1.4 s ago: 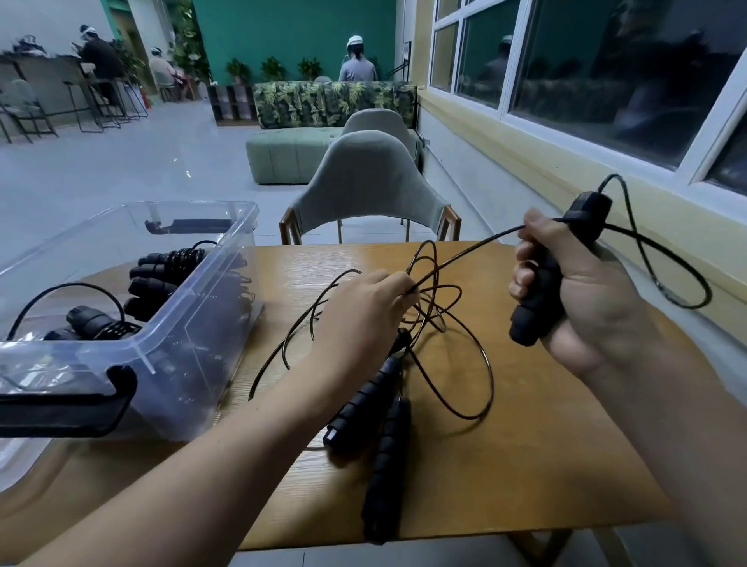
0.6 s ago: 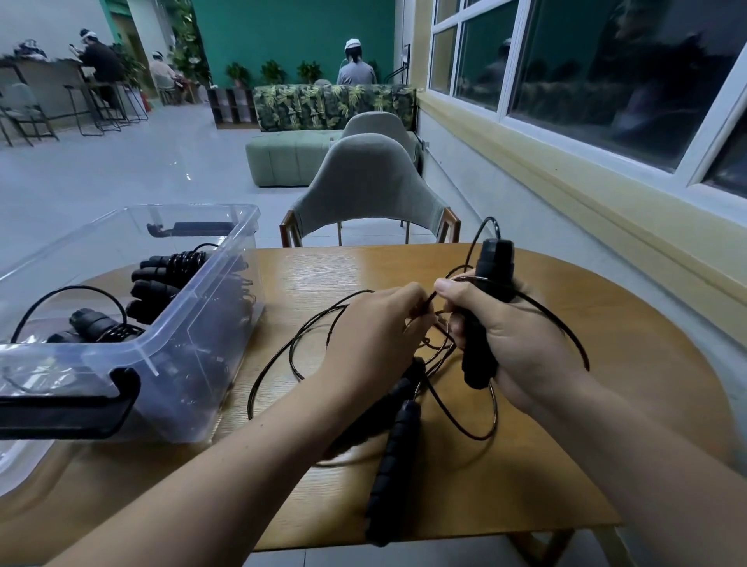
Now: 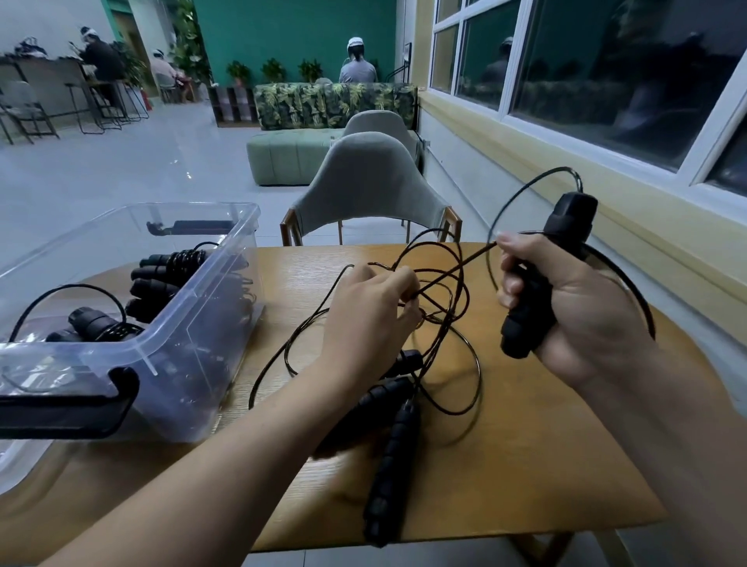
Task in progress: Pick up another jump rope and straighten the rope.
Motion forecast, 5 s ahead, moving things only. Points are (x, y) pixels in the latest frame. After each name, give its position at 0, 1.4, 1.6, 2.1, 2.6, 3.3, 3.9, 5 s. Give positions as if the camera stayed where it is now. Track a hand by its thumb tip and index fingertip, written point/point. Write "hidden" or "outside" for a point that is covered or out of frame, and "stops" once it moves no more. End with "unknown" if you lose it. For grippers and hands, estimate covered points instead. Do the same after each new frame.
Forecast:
black jump rope with foam handles: (544, 278) (472, 321) (471, 306) (513, 287) (585, 255) (478, 323) (540, 287) (531, 287)
left hand: (413, 301)/(410, 299) (429, 304)/(426, 292) (430, 321)/(432, 288) (437, 319)/(431, 310) (419, 322)/(413, 318) (430, 307)/(439, 297) (417, 312)/(416, 311) (409, 317)/(402, 321)
right hand: (500, 242)/(513, 250) (437, 291)/(440, 295) (430, 293)/(436, 296) (469, 260)/(474, 268) (553, 208)/(564, 222) (443, 292)/(450, 293) (510, 242)/(517, 256) (502, 244)/(501, 253)

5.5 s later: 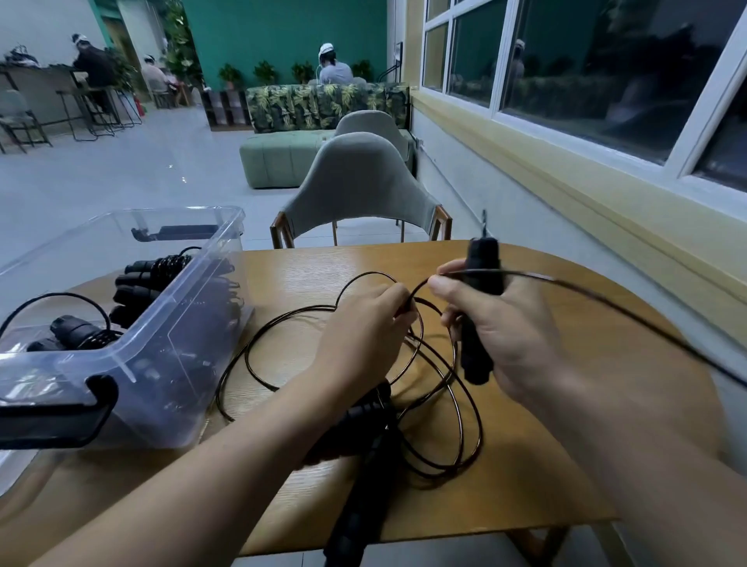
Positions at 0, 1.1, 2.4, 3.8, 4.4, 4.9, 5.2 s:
black jump rope with foam handles: (479, 310) (497, 296) (470, 315) (464, 324) (568, 261) (478, 320) (458, 327)
left hand: (413, 311)/(405, 314) (413, 301)/(406, 306) (416, 306)/(407, 301) (414, 289)/(407, 310) (426, 303)/(401, 327) (421, 297)/(404, 321) (413, 299)/(410, 320)
right hand: (437, 284)/(443, 278) (447, 270)/(456, 260) (420, 296)/(428, 285) (421, 289)/(421, 296) (538, 206)/(557, 219) (434, 285)/(435, 286) (417, 294)/(420, 298)

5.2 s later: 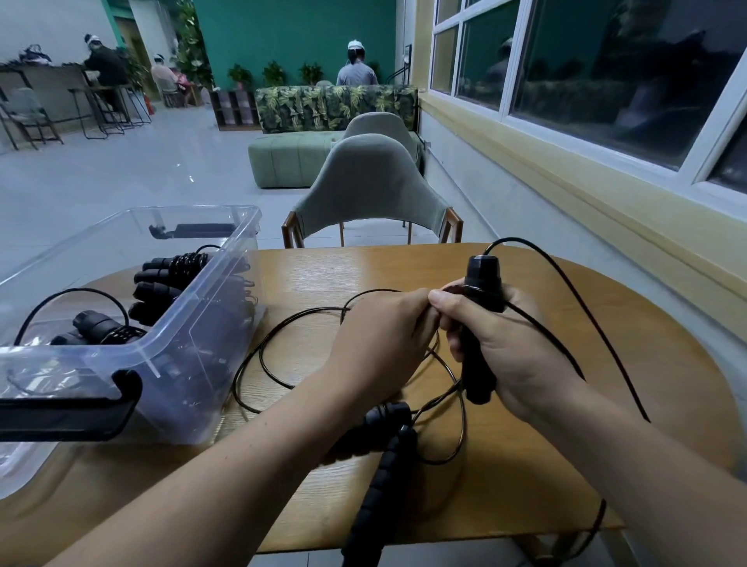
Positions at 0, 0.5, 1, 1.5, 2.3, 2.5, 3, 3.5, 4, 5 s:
black jump rope with foam handles: (479, 330) (597, 258) (501, 324) (524, 296) (498, 321) (481, 329) (606, 257) (507, 313) (519, 298) (482, 326)
left hand: (433, 301)/(428, 322) (429, 291)/(419, 317) (437, 293)/(424, 317) (432, 294)/(420, 318) (438, 291)/(425, 312) (433, 293)/(427, 319) (422, 288)/(411, 312) (440, 289)/(425, 312) (432, 288)/(422, 309) (434, 303)/(428, 320)
right hand: (438, 296)/(439, 300) (568, 203)/(585, 221) (457, 288)/(459, 286) (485, 259)/(486, 263) (452, 287)/(453, 284) (437, 296)/(439, 294) (572, 202)/(590, 219) (460, 282)/(460, 281) (474, 266)/(484, 273) (436, 300)/(438, 296)

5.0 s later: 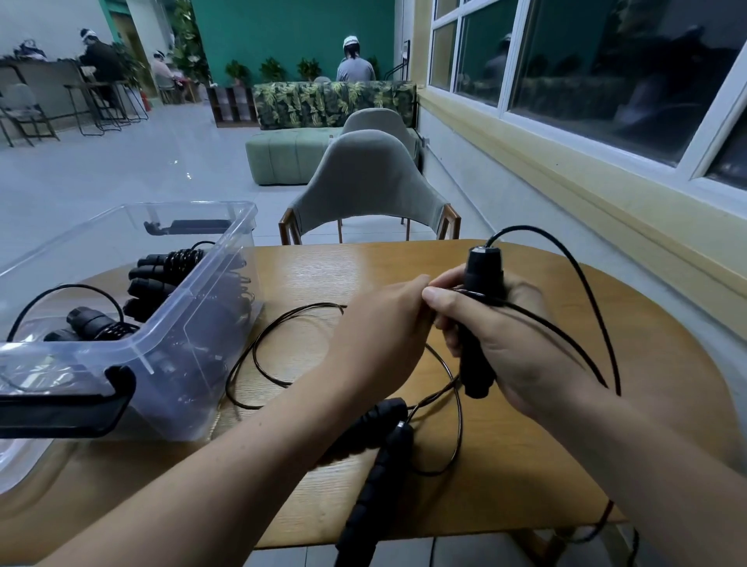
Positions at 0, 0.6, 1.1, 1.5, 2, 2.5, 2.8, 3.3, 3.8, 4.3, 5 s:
black jump rope with foam handles: (479, 321) (603, 250) (515, 299) (483, 318) (547, 277) (506, 319) (503, 325) (509, 319) (444, 352) (444, 366) (440, 350)
left hand: (430, 298)/(424, 316) (420, 282)/(408, 307) (434, 285)/(421, 310) (430, 291)/(427, 309) (465, 316)/(447, 297) (444, 279)/(444, 315) (462, 314)/(442, 324) (448, 303)/(433, 328) (411, 306)/(441, 336) (438, 341)/(422, 340) (443, 335)/(413, 326)
right hand: (432, 295)/(434, 291) (564, 199)/(586, 217) (473, 267)/(470, 264) (441, 286)/(441, 287) (511, 234)/(522, 241) (483, 240)/(482, 271) (486, 239)/(468, 263) (503, 249)/(485, 275) (458, 308)/(443, 319) (455, 314)/(456, 315) (449, 300)/(415, 295)

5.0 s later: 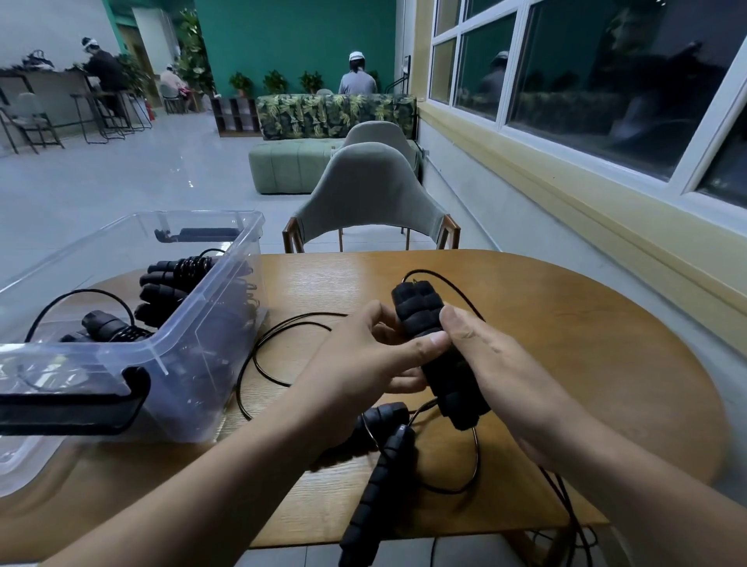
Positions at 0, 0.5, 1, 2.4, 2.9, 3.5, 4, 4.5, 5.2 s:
black jump rope with foam handles: (441, 354) (429, 335) (453, 344) (440, 355) (482, 313) (477, 327) (462, 428) (475, 396) (495, 294)
left hand: (444, 340)/(415, 332) (443, 357)/(433, 325) (403, 269)/(392, 288) unknown
right hand: (450, 307)/(418, 302) (409, 398)/(428, 316) (467, 386)/(437, 341) (439, 331)/(399, 367) (483, 300)/(468, 313) (472, 325)/(477, 325) (471, 440)/(465, 430) (498, 410)/(478, 419) (510, 288)/(488, 267)

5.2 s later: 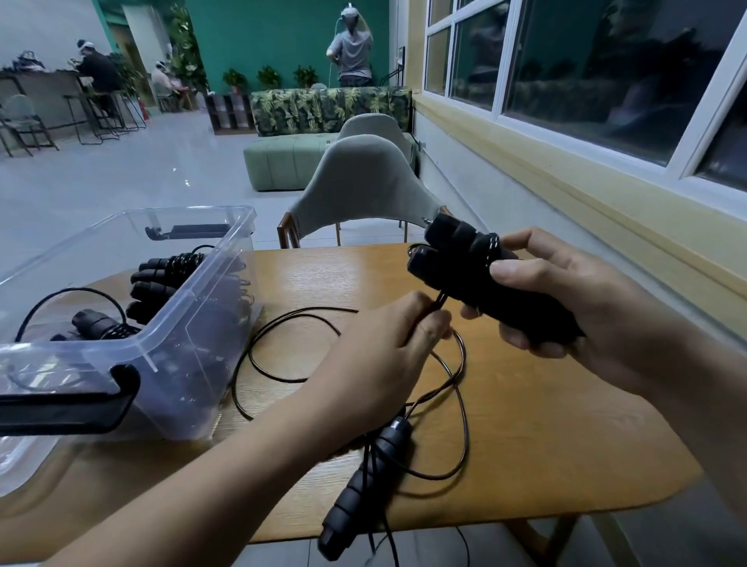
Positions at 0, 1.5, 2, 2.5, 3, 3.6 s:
black jump rope with foam handles: (488, 281) (475, 342) (492, 281) (466, 372) (448, 418) (474, 291)
left hand: (443, 314)/(445, 338) (405, 342)/(399, 394) (465, 390)/(468, 404) (444, 388)/(431, 388) (423, 353)/(419, 371) (437, 372)/(439, 394)
right hand: (502, 272)/(481, 253) (527, 343)/(503, 356) (533, 278)/(514, 280) (466, 363)/(453, 360) (491, 370)/(467, 399) (543, 291)/(507, 294)

